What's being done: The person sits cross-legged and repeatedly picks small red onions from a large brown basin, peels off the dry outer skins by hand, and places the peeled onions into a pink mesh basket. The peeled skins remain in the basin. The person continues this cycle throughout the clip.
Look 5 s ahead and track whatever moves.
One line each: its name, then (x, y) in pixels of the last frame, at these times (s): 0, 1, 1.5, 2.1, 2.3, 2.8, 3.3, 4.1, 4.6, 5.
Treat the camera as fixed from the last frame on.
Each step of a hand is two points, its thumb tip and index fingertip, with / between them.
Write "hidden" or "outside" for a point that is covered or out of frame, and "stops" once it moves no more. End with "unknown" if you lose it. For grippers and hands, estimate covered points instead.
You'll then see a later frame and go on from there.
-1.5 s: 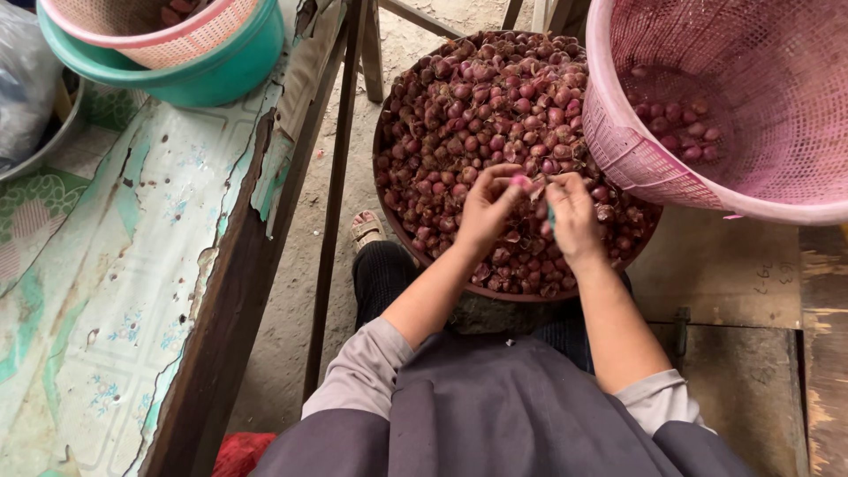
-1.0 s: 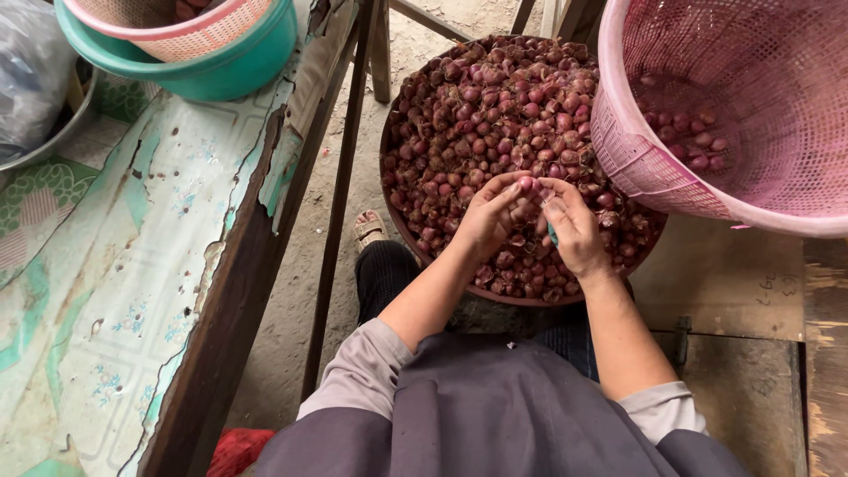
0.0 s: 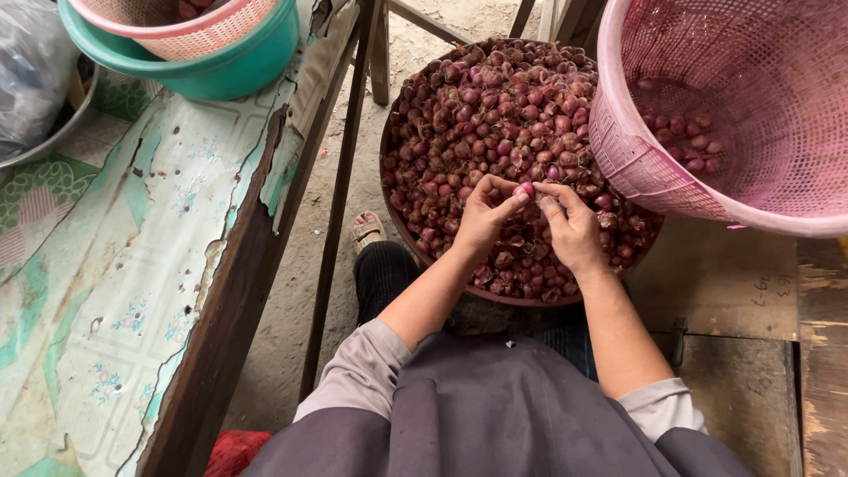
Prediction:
small knife with teal handle: (556, 218) (568, 204) (560, 210) (567, 204) (572, 202) (728, 132) (567, 186) hidden hidden (559, 200)
small red onion: (525, 192) (527, 197) (527, 191) (540, 192) (540, 191) (719, 95) hidden hidden hidden hidden
small red onion: hidden hidden hidden hidden hidden hidden (510, 167) (538, 166) (534, 170) (547, 174)
left hand: (523, 194)/(515, 189) (520, 200)/(518, 187) (523, 197)/(525, 182) (531, 191)/(534, 183) (530, 188)/(532, 183) (486, 169)/(484, 162) (511, 164)/(509, 155) (528, 169)/(524, 160) (531, 172)/(526, 167) (551, 175)/(540, 171)
right hand: (544, 199)/(538, 184) (548, 197)/(551, 190) (547, 201)/(543, 186) (541, 199)/(549, 189) (546, 196)/(548, 184) (658, 113)/(763, 63) (535, 188)/(542, 163) (554, 182)/(549, 159) (548, 183)/(546, 165) (556, 169)/(557, 162)

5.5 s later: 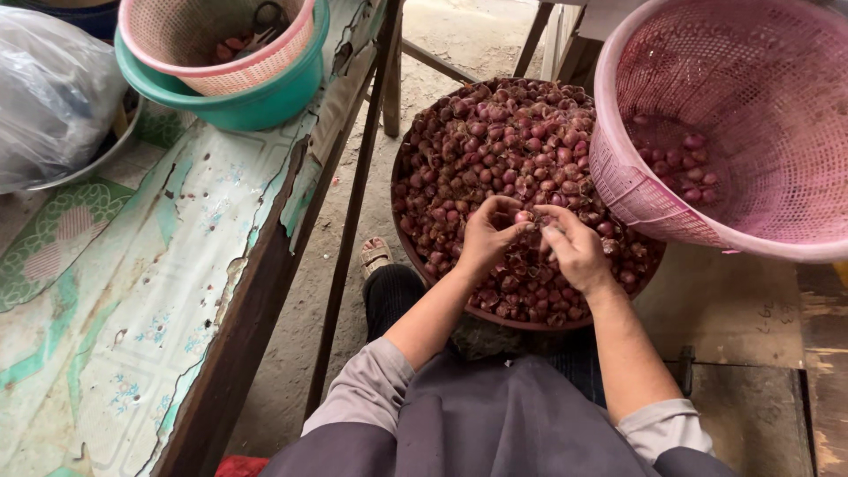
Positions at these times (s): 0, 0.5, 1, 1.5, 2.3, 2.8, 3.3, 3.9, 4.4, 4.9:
small knife with teal handle: (549, 246) (542, 230) (550, 236) (712, 180) (557, 215) (550, 215) (543, 214) (545, 219) (640, 184) (551, 213)
small red onion: (525, 219) (525, 218) (534, 226) (750, 127) hidden hidden hidden hidden hidden hidden
small red onion: hidden hidden hidden hidden (538, 197) (531, 202) (531, 204) (523, 208) (701, 136) hidden
left hand: (529, 223)/(519, 207) (527, 224)/(519, 214) (524, 223)/(523, 220) (505, 192)/(509, 188) (528, 202)/(523, 198) (528, 206)/(523, 199) (531, 206)/(526, 199) (523, 204)/(519, 207) (499, 221)/(504, 221) (515, 203)/(519, 199)
right hand: (549, 228)/(539, 206) (541, 232)/(537, 217) (524, 234)/(528, 217) (668, 144)/(758, 98) (535, 216)/(537, 201) (546, 208)/(539, 189) (541, 212)/(537, 201) (522, 217)/(530, 207) (607, 162)/(637, 131) (525, 208)/(529, 201)

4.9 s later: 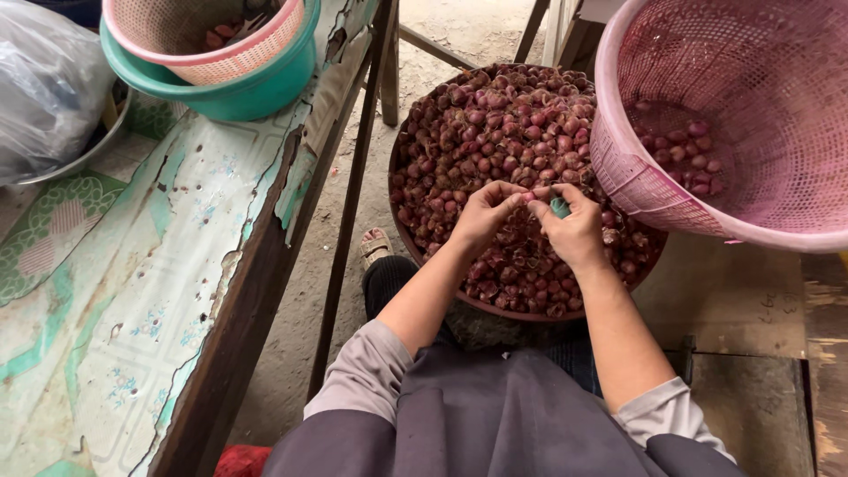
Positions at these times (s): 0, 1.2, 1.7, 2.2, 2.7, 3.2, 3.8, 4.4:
left hand: (520, 196)/(524, 191) (523, 187)/(520, 184) (521, 202)/(515, 199) (516, 196)/(515, 189) (521, 201)/(522, 200) (525, 200)/(521, 210) (517, 198)/(523, 186) (518, 195)/(517, 192)
right hand: (531, 201)/(536, 193) (537, 212)/(537, 186) (532, 200)/(524, 191) (532, 210)/(528, 191) (539, 204)/(540, 186) (539, 206)/(541, 209) stops

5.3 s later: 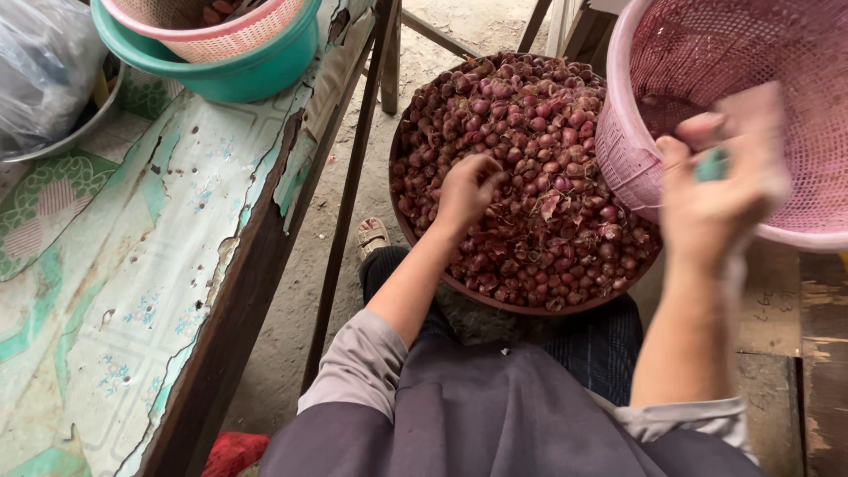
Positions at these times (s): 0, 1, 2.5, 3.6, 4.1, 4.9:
small knife with teal handle: (710, 163) (559, 196) (576, 189) (612, 180) (536, 209) (535, 206)
small red onion: hidden hidden hidden (497, 170) (500, 185) (516, 185)
left hand: (501, 176)/(495, 172) (523, 182)/(527, 176) (531, 174)/(534, 161) (505, 178)/(500, 174) (499, 189)/(495, 180) (508, 183)/(506, 180)
right hand: (663, 143)/(732, 111) (534, 188)/(538, 184) (550, 183)/(553, 175) (579, 146)/(584, 148) (506, 211)/(521, 186) (526, 204)/(526, 180)

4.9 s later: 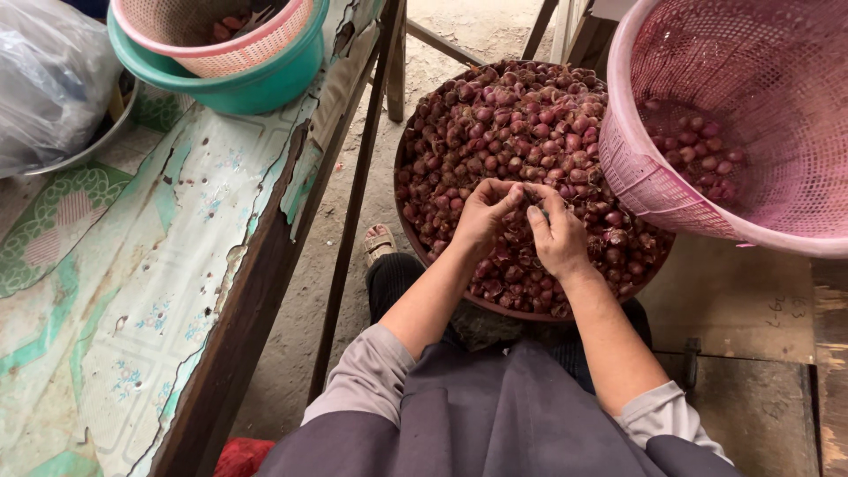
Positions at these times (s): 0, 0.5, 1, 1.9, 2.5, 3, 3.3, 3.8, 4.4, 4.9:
small knife with teal handle: (542, 212) (546, 218) (551, 223) (554, 217) (556, 213) (547, 195) hidden hidden hidden hidden
right hand: (533, 210)/(533, 186) (528, 203)/(526, 191) (549, 200)/(548, 171) (549, 196)/(544, 176) (532, 213)/(535, 188) (543, 199)/(541, 178) (552, 194)/(548, 176) (545, 194)/(537, 179) (546, 201)/(534, 188) (541, 204)/(529, 191)

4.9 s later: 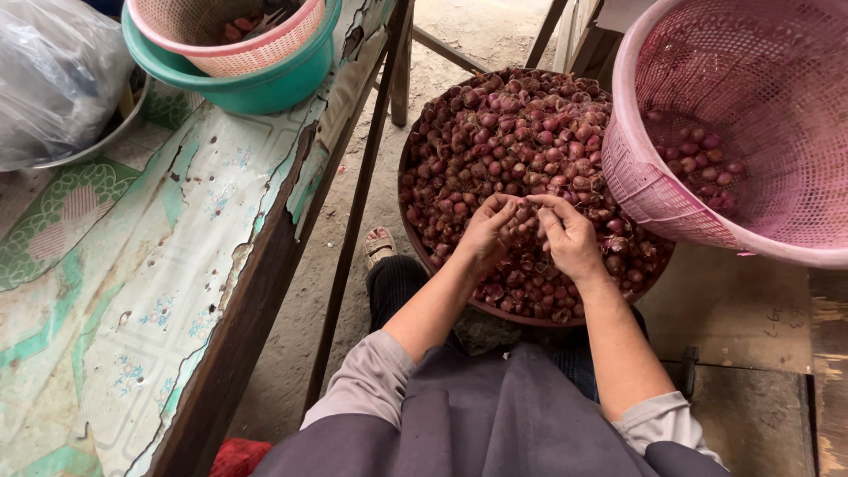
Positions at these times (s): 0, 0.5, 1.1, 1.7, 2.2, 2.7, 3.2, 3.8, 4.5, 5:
small knife with teal handle: hidden (555, 222) (624, 201) (549, 203) (558, 205) (568, 200) (546, 215) (577, 212) (622, 207) (556, 215)
small red onion: (522, 204) (538, 210) hidden hidden hidden hidden hidden hidden hidden hidden
left hand: (511, 200)/(516, 200) (523, 202)/(523, 202) (493, 170)/(504, 152) (519, 191)/(525, 185) (527, 199)/(528, 191) (527, 203)/(528, 192) (519, 198)/(515, 190) (523, 200)/(518, 198) (494, 205)/(505, 194) (523, 203)/(522, 202)
right hand: (542, 211)/(530, 198) (528, 219)/(536, 203) (600, 183)/(622, 152) (524, 198)/(532, 187) (534, 191)/(537, 188) (545, 188)/(546, 189) (534, 211)/(534, 190) (539, 205)/(533, 191) (601, 191)/(612, 168) (534, 209)/(538, 206)

